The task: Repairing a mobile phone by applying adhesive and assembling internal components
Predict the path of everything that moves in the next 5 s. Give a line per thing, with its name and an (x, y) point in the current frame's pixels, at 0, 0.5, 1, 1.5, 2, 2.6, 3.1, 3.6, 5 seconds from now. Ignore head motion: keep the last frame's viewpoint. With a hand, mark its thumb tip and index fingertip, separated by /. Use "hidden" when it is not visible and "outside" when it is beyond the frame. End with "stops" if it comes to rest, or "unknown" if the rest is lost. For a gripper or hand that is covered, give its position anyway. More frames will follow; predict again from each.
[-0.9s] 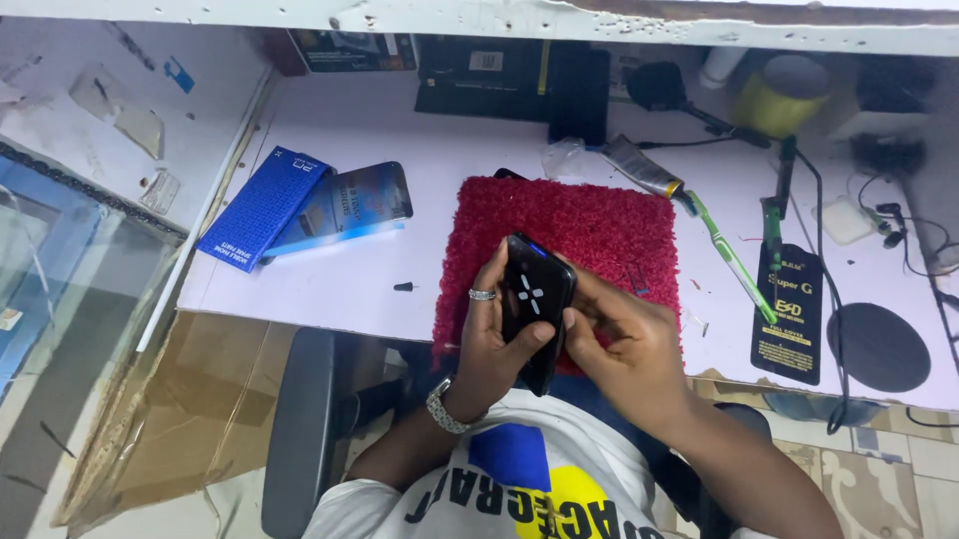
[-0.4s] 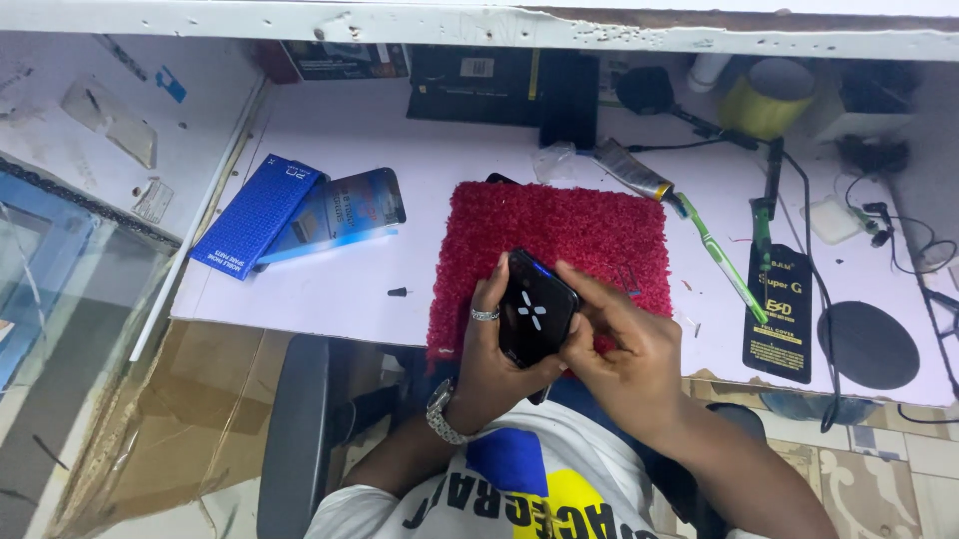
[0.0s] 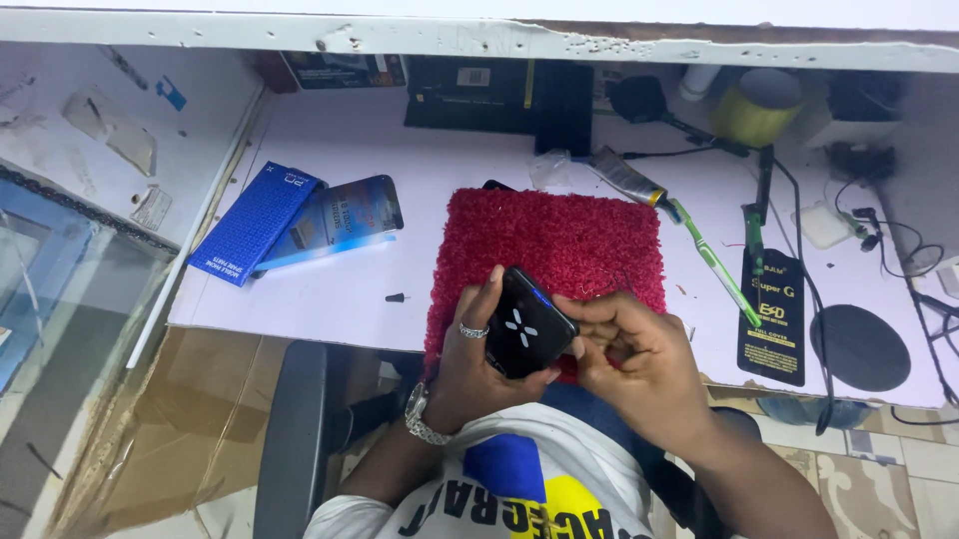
black smartphone: (527, 325) (508, 334) (504, 335) (500, 337) (503, 336) (507, 344) (514, 341) (531, 336) (451, 297)
left hand: (556, 369)/(494, 273) (535, 376)/(476, 284) (533, 376)/(472, 289) (530, 376)/(467, 293) (527, 377)/(475, 290) (527, 382)/(479, 298) (526, 379)/(500, 289) (539, 360)/(528, 295) (436, 268)/(416, 231)
right hand: (570, 351)/(561, 313) (552, 356)/(538, 324) (550, 351)/(543, 333) (547, 354)/(533, 333) (549, 354)/(532, 329) (555, 349)/(536, 338) (553, 342)/(525, 296) (567, 331)/(543, 293) (502, 368)/(493, 338)

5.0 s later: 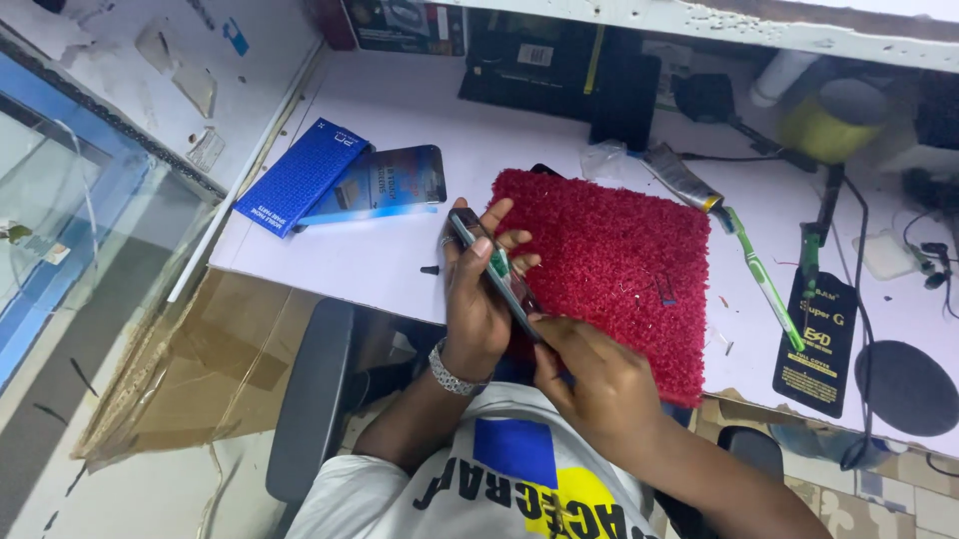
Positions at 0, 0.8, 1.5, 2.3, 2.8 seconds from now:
black smartphone: (496, 274) (522, 301) (532, 315) (480, 317) (476, 319)
left hand: (484, 243)/(467, 204) (552, 307)/(515, 241) (579, 358)/(513, 249) (465, 334)/(467, 218) (451, 315)/(482, 227)
right hand: (539, 351)/(535, 320) (553, 334)/(557, 280) (553, 331)/(546, 312) (599, 345)/(591, 275) (633, 340)/(619, 290)

